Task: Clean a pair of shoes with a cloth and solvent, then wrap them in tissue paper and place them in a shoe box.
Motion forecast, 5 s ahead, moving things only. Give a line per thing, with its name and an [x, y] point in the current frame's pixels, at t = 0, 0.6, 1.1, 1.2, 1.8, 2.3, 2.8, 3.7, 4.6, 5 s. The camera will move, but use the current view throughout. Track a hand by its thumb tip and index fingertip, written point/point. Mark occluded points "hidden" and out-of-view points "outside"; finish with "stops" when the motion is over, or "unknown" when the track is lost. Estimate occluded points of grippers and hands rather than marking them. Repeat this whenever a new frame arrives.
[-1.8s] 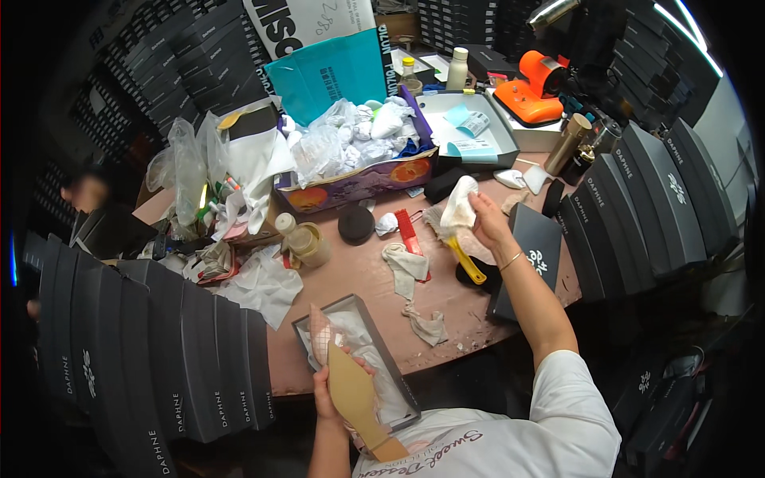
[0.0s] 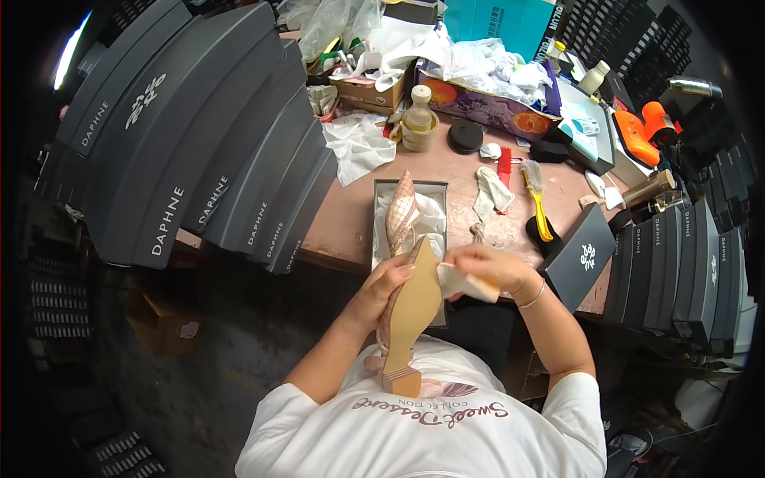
pink slingback shoe with tan sole: [411, 311] [387, 309] [389, 306] [388, 307] [393, 300] [380, 281] [377, 281] [372, 301] [371, 294] [388, 306]
white and yellow cleaning cloth: [464, 282] [406, 268] [403, 276] [402, 277] [420, 219] [422, 87] [425, 92] [490, 180] [436, 89] [397, 302]
clear solvent bottle with white cap: [418, 112] [418, 112] [418, 112] [418, 112] [418, 112] [417, 114] [418, 116] [474, 136] [423, 116] [418, 110]
left hand: [409, 263]/[434, 259] [369, 257]/[404, 253] [370, 254]/[403, 253] [370, 256]/[402, 256] [375, 252]/[406, 253] [360, 238]/[392, 238] [358, 237]/[389, 237] [346, 253]/[376, 245] [342, 248]/[371, 240] [363, 252]/[400, 247]
right hand: [453, 259]/[444, 274] [406, 296]/[411, 274] [413, 320]/[400, 265] [416, 321]/[399, 266] [436, 235]/[428, 219] [431, 101]/[425, 89] [424, 108]/[424, 87] [504, 163]/[495, 161] [433, 98]/[435, 87] [410, 315]/[404, 303]

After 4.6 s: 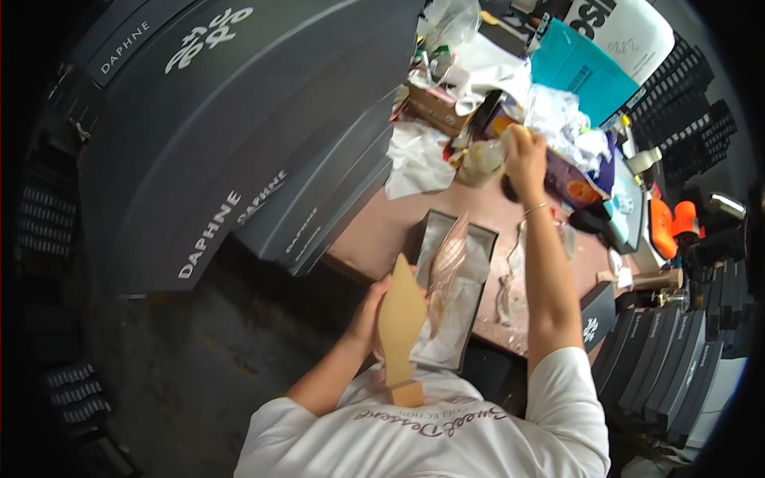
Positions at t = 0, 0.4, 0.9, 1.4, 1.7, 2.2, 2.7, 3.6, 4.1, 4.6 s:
pink slingback shoe with tan sole: [400, 327] [417, 345] [426, 360] [402, 371] [393, 355] [393, 367] [396, 368] [389, 356] [397, 369] [399, 370]
white and yellow cleaning cloth: [515, 135] [432, 347] [431, 366] [421, 321] [399, 360] [417, 330] [421, 310] [406, 358] [424, 327] [414, 310]
left hand: [384, 276]/[411, 272] [408, 287]/[441, 288] [420, 306]/[443, 294] [394, 312]/[420, 300] [381, 311]/[408, 300] [385, 306]/[410, 297] [386, 307]/[413, 297] [379, 302]/[404, 292] [390, 308]/[417, 294] [388, 311]/[411, 295]
right hand: [506, 140]/[510, 129] [439, 360]/[439, 350] [440, 377]/[445, 367] [411, 379]/[418, 368] [409, 362]/[417, 356] [415, 339]/[425, 335] [414, 358]/[422, 350] [411, 360]/[418, 352] [422, 358]/[429, 345] [410, 351]/[420, 346]

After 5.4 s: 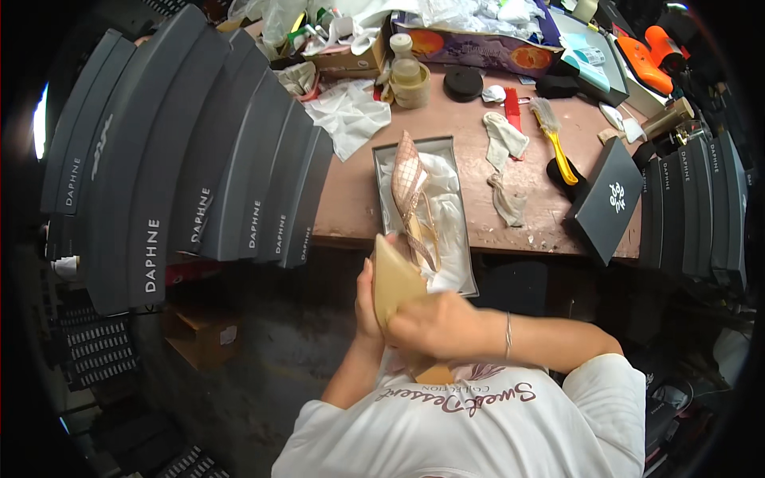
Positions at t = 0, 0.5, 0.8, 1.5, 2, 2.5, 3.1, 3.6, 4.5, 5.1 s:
pink slingback shoe with tan sole: [399, 301] [398, 304] [398, 308] [398, 303] [406, 300] [401, 299] [375, 286] [396, 235] [420, 187] [420, 187]
pink slingback shoe with tan sole: [410, 192] [410, 192] [410, 192] [410, 192] [410, 192] [410, 192] [412, 191] [495, 184] [414, 272] [434, 294]
white and yellow cleaning cloth: [391, 318] [396, 288] [404, 273] [450, 221] [455, 250] [388, 317] [446, 269] [536, 244] [477, 323] [438, 243]
left hand: [362, 260]/[389, 236] [364, 254]/[394, 233] [363, 257]/[391, 234] [356, 253]/[386, 226] [362, 252]/[391, 227] [362, 256]/[395, 235] [323, 238]/[354, 205] [349, 182]/[377, 161] [363, 234]/[421, 224] [391, 260]/[433, 256]
right hand: [403, 311]/[403, 301] [414, 315]/[417, 305] [412, 293]/[423, 287] [436, 185]/[431, 199] [445, 235]/[443, 242] [404, 304]/[409, 302] [418, 246]/[423, 242] [505, 237]/[508, 229] [455, 323]/[452, 316] [434, 258]/[451, 260]

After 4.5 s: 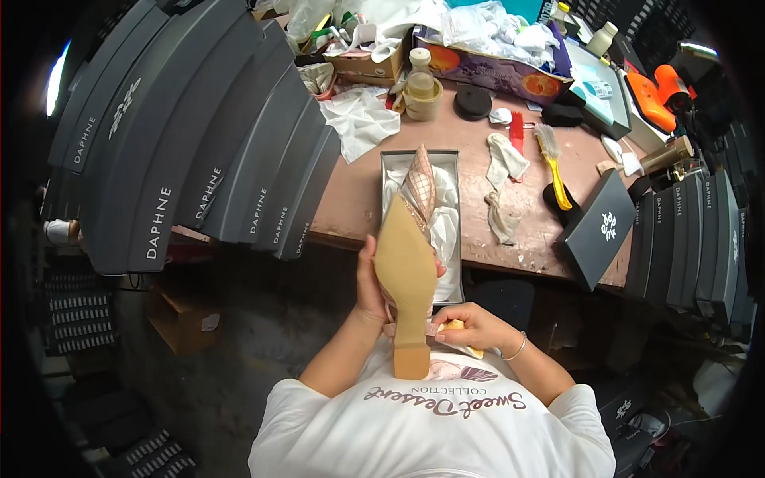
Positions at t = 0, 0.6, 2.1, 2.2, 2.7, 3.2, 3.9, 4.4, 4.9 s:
pink slingback shoe with tan sole: [420, 194] [420, 194] [420, 194] [420, 194] [420, 194] [420, 194] [412, 202] [363, 217] [440, 288]
pink slingback shoe with tan sole: [406, 278] [424, 302] [406, 294] [414, 301] [402, 297] [409, 294] [506, 234] [421, 205] [409, 204]
white and yellow cleaning cloth: [461, 335] [430, 253] [408, 314] [410, 314] [420, 316] [454, 224] [515, 295] [457, 256] [492, 257]
left hand: [363, 236]/[418, 234] [385, 265]/[425, 266] [371, 262]/[410, 260] [373, 263]/[415, 263] [366, 260]/[406, 258] [368, 254]/[413, 251] [422, 243]/[413, 232] [362, 263]/[379, 246] [408, 311]/[421, 306]
right hand: [440, 333]/[437, 326] [428, 267]/[443, 271] [419, 309]/[429, 303] [424, 291]/[435, 286] [435, 312]/[439, 305] [439, 206]/[436, 208] [501, 277]/[491, 262] [442, 236]/[438, 229] [470, 236]/[457, 231]

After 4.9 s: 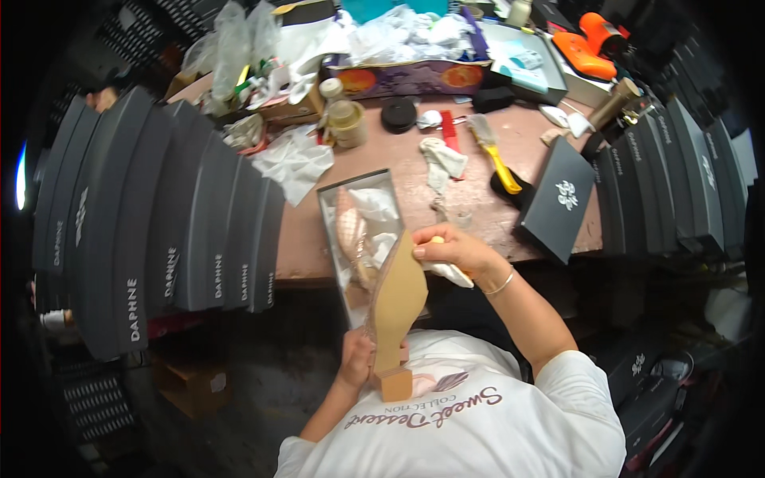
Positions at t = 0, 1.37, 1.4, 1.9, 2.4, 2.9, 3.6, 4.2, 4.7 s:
pink slingback shoe with tan sole: [397, 308] [371, 333] [370, 330] [372, 328] [382, 323] [357, 323] [442, 244] [443, 245] [423, 275]
pink slingback shoe with tan sole: [354, 241] [354, 241] [354, 241] [354, 241] [354, 241] [354, 241] [356, 244] [334, 245] [366, 293]
white and yellow cleaning cloth: [445, 264] hidden hidden [376, 272] [382, 203] [417, 125] stops
stained beige rag: [445, 210] [445, 210] [445, 210] [445, 210] [445, 210] [462, 195] [466, 200] stops
left hand: [371, 337]/[387, 328] [333, 288]/[357, 270] [334, 287]/[360, 269] [336, 280]/[364, 264] [346, 280]/[378, 263] [315, 280]/[344, 255] [360, 265]/[342, 243] [324, 258]/[303, 226] [361, 296]/[394, 308]
right hand: [412, 252]/[400, 250] [356, 289]/[362, 283] [360, 306]/[364, 299] [386, 309]/[393, 300] [385, 221]/[387, 207] [457, 215]/[452, 199] [442, 285]/[432, 278] [444, 290]/[432, 284] [430, 319]/[418, 317]

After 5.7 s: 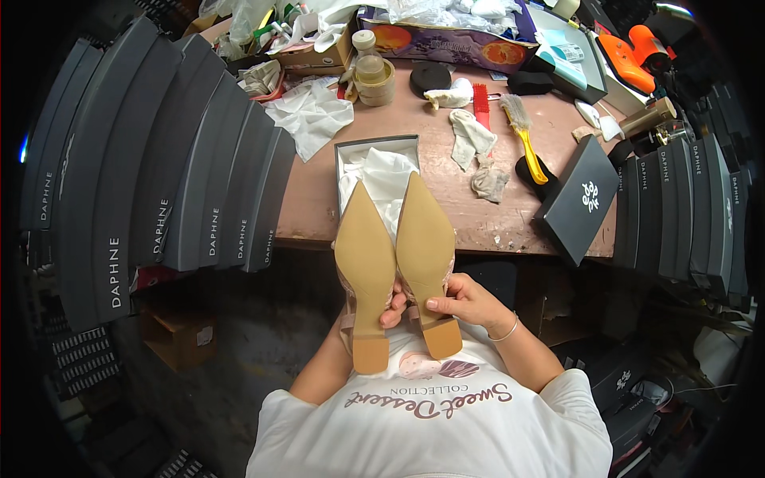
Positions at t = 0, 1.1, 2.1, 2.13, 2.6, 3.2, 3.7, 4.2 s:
pink slingback shoe with tan sole: [427, 258] [427, 253] [429, 241] [430, 240] [420, 204] [357, 209] [379, 205] [387, 250]
pink slingback shoe with tan sole: [365, 269] [365, 264] [370, 251] [370, 250] [391, 200] stops
white and yellow cleaning cloth: [451, 94] [451, 94] [451, 94] [451, 94] [451, 94] [451, 95] [459, 150] [421, 280]
left hand: [364, 266]/[396, 285] [368, 266]/[396, 282] [376, 250]/[398, 260] [376, 249]/[400, 259] [354, 238]/[347, 215] [361, 238]/[385, 230] [385, 230]/[403, 228] [392, 267]/[406, 255]
right hand: [428, 303]/[415, 298] [429, 299]/[417, 296] [431, 275]/[415, 268] [432, 274]/[415, 267] [427, 227]/[409, 233] [459, 106]/[461, 86] [458, 155]/[452, 146] [428, 289]/[429, 266]

